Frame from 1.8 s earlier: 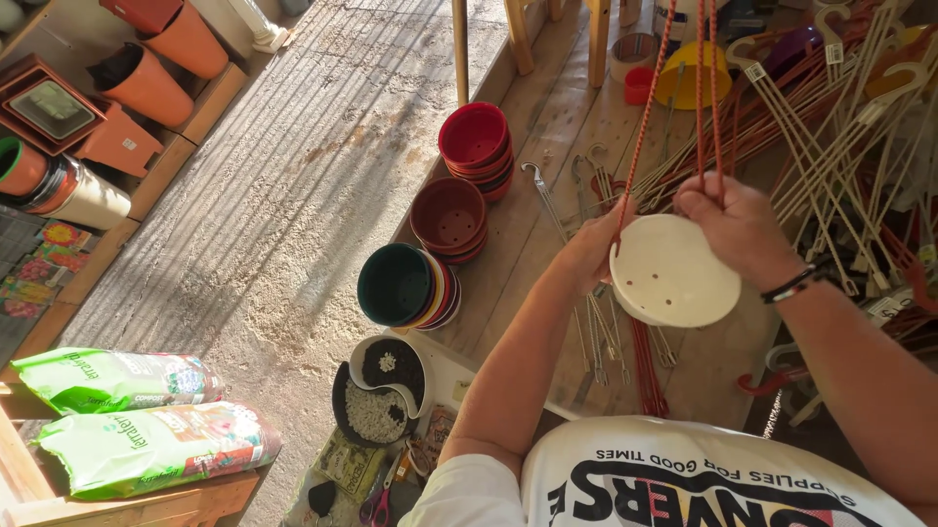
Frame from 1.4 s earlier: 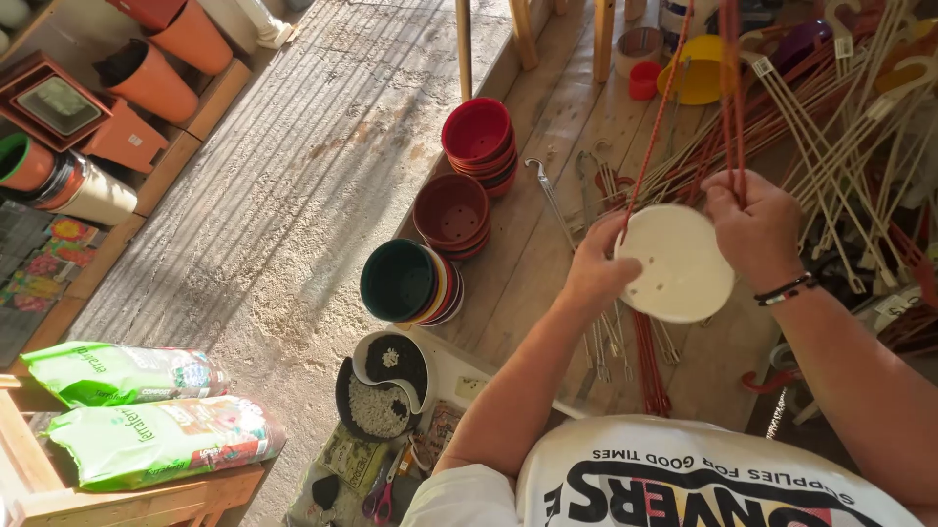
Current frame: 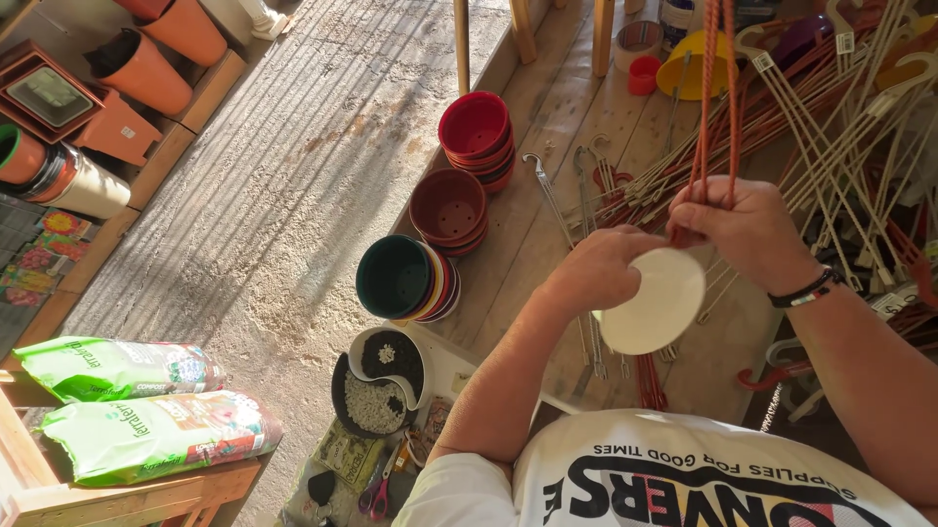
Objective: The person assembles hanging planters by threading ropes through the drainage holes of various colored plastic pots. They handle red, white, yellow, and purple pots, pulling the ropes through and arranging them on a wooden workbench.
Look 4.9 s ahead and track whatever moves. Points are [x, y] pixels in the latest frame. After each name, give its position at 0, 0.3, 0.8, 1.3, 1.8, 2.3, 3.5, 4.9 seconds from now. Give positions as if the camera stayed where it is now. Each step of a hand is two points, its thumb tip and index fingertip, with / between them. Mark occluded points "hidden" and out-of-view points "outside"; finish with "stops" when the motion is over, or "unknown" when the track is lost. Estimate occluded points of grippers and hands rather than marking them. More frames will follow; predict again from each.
white plastic pot: [651, 300] [606, 292] [547, 215] [473, 93] [471, 124] stops
red three-strand pot hanger: [715, 102] [770, 116] [658, 199] [586, 252] [586, 252] [594, 253] [612, 129] [612, 129]
bunch of red and cream hangers: [806, 132] [806, 132] [806, 132] [806, 132] [806, 132] [806, 132] [792, 49] [747, 117]
left hand: [620, 275]/[669, 244] [567, 273]/[599, 242] [502, 213]/[514, 206] [435, 99]/[420, 92] [479, 134]/[457, 120] [635, 267]/[571, 251] [664, 159]/[637, 138] [700, 183]/[690, 153]
right hand: [674, 212]/[674, 222] [708, 227]/[703, 227] [653, 325]/[666, 329] [697, 347]/[695, 353] [728, 317]/[722, 312] [705, 279]/[705, 281] [855, 221]/[854, 217] [755, 147]/[796, 165]

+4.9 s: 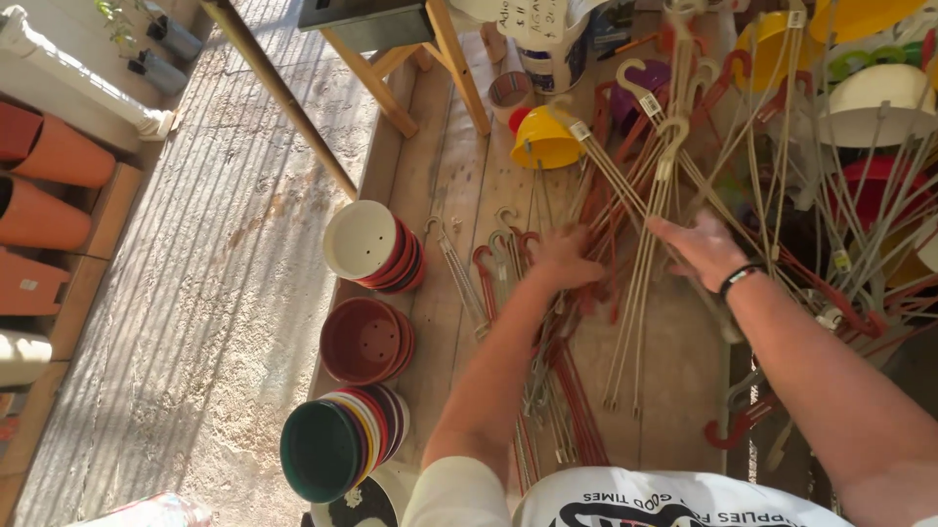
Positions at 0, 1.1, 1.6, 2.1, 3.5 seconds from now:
yellow plastic pot: [547, 139] [540, 140] [459, 123] hidden hidden
grey-green three-strand pot hanger: [542, 205] [536, 221] [465, 208] [419, 219] [620, 266]
bunch of red and cream hangers: [623, 220] [609, 228] [574, 267] [576, 297] [576, 297]
left hand: [604, 271]/[587, 230] [550, 247]/[545, 236] [480, 236]/[484, 229] [442, 227]/[445, 218] [532, 341]/[538, 336]
right hand: [646, 223]/[693, 218] [579, 244]/[605, 241] [593, 295]/[622, 284] [575, 307]/[580, 256] [675, 123]/[656, 144]

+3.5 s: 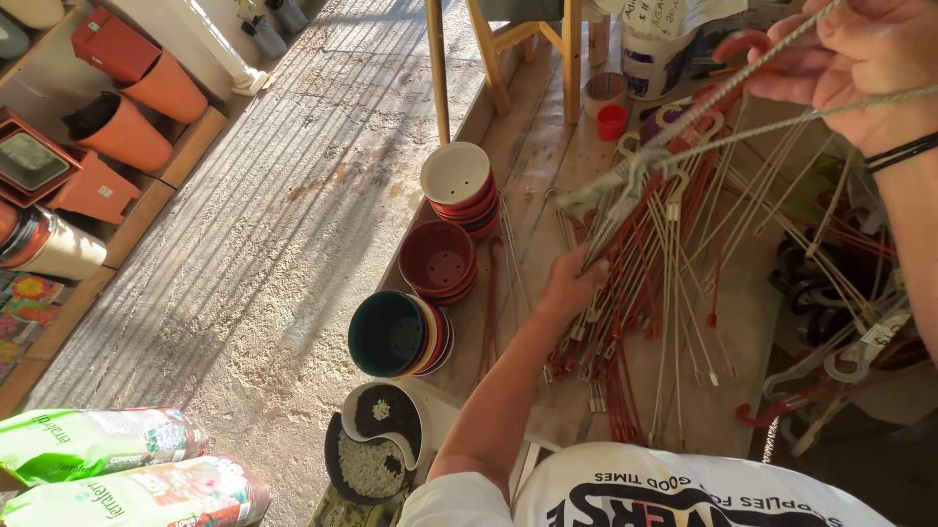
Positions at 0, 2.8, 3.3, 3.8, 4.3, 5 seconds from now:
yellow plastic pot: hidden hidden hidden [876, 119] [837, 211] [724, 276]
grey-green three-strand pot hanger: [747, 117] hidden [755, 242] [661, 213] [687, 230] [861, 146]
left hand: [604, 261]/[609, 260] [540, 292]/[507, 281] [586, 250]/[577, 219] [590, 249]/[591, 242] [596, 257]/[599, 235] [693, 258]/[696, 233]

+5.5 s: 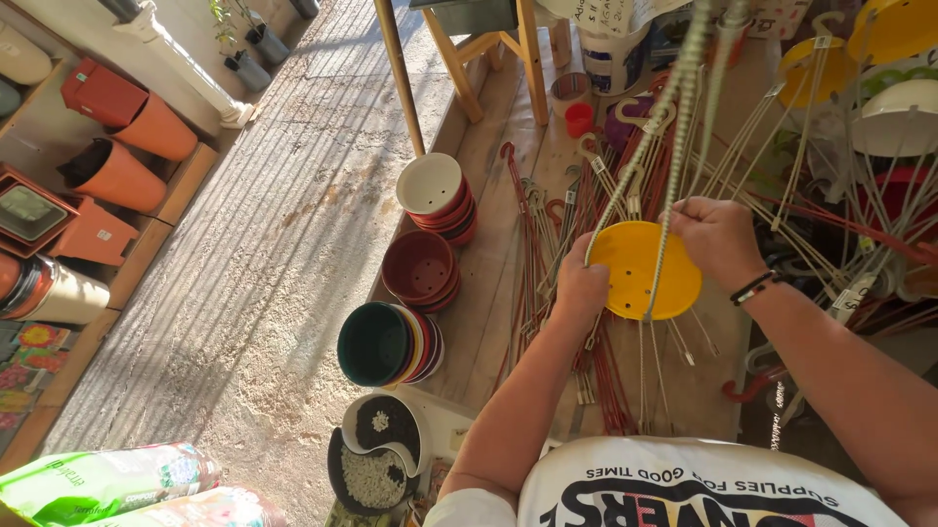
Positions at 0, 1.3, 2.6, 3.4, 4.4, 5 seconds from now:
yellow plastic pot: [645, 271] [653, 281] [651, 274] [644, 273] [657, 313] [638, 260]
grey-green three-strand pot hanger: [677, 117] [710, 119] [718, 110] [717, 112] [764, 141] [709, 82]
left hand: [598, 283]/[601, 238] [602, 286]/[612, 246] [599, 279]/[616, 239] [593, 279]/[608, 240] [648, 280]/[651, 246] [610, 249]/[601, 223]
right hand: [665, 220]/[667, 225] [681, 212]/[678, 227] [689, 211]/[683, 224] [672, 210]/[667, 225] [621, 259]/[622, 261] [665, 198]/[675, 220]

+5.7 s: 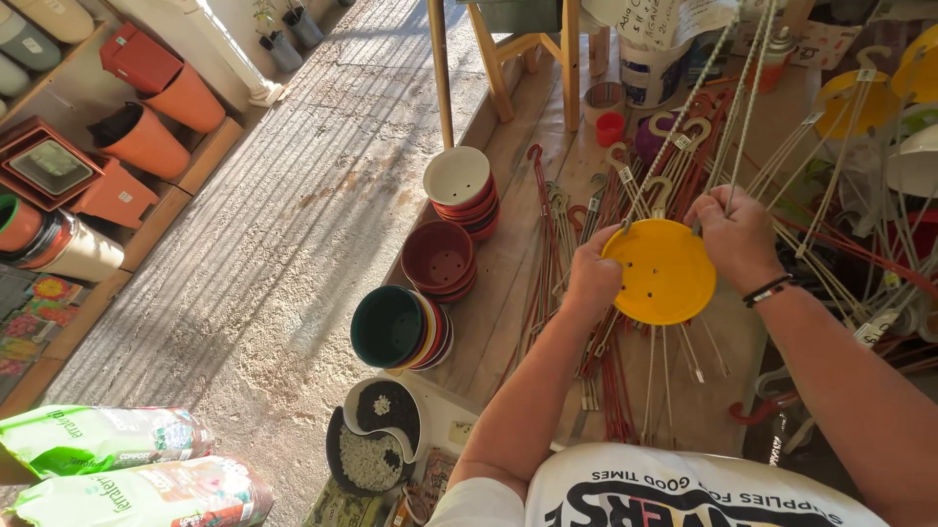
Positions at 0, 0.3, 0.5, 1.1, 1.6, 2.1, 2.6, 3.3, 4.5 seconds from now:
yellow plastic pot: [660, 272] [653, 277] [654, 277] [664, 303] [656, 292] [584, 278] [440, 227] [440, 250] [440, 250]
grey-green three-strand pot hanger: [733, 95] [753, 95] [762, 93] [717, 137] [731, 109] [773, 146] [641, 273] [588, 259] hidden
bunch of red and cream hangers: [630, 208] [630, 208] [630, 208] [630, 208] [630, 208] [630, 208] [630, 208] [630, 208] [700, 114]
cream three-strand pot hanger: hidden hidden hidden hidden hidden hidden hidden [749, 195] [738, 148]
left hand: [609, 270]/[628, 231] [604, 271]/[630, 229] [605, 270]/[631, 231] [634, 273]/[648, 262] [608, 285]/[640, 239] [548, 282]/[557, 246] [411, 252]/[390, 214] [573, 290]/[546, 263] [678, 203]/[623, 183]
right hand: [702, 202]/[697, 226] [703, 207]/[695, 234] [715, 201]/[713, 215] [647, 241]/[643, 247] [663, 217]/[661, 227] [717, 247]/[713, 270] [678, 357]/[670, 363] [660, 333]/[656, 324] [696, 185]/[711, 193]

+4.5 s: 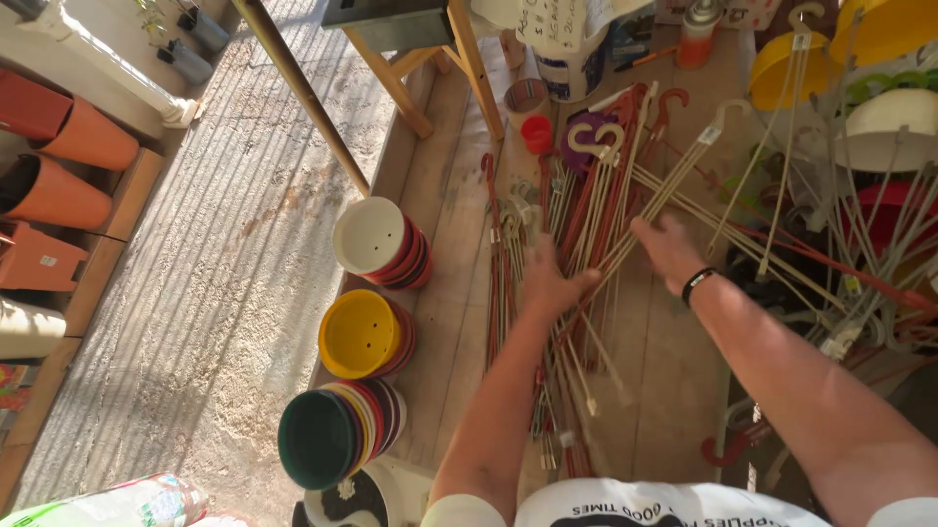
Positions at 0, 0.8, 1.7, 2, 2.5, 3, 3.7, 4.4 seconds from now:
bunch of red and cream hangers: [586, 249] [524, 275] [531, 290] [538, 295] [528, 287] stops
purple plastic pot: [589, 142] [589, 142] [610, 158] [611, 156] [623, 148] stops
terracotta three-strand pot hanger: [821, 256] [692, 174] [739, 275] [742, 266] [676, 314] [676, 314] [676, 314] [682, 294]
cream three-strand pot hanger: [660, 198] [713, 137] [724, 169] [741, 154] [716, 197] [689, 178] [618, 234] hidden
cream three-strand pot hanger: [747, 242] [572, 192] [571, 236] [571, 236] [575, 253] [557, 236] [490, 209] [575, 245]
left hand: [602, 269]/[544, 236] [520, 273]/[512, 254] [567, 273]/[538, 231] [568, 280]/[544, 244] [621, 306]/[577, 245] [581, 249]/[562, 227] [472, 204]/[467, 201] [562, 271]/[563, 248]
right hand: [626, 224]/[645, 222] [703, 203]/[713, 176] [728, 240]/[726, 222] [736, 229]/[735, 212] [691, 297]/[681, 292] [650, 319]/[631, 286] [712, 209]/[704, 212] [674, 225]/[677, 224]

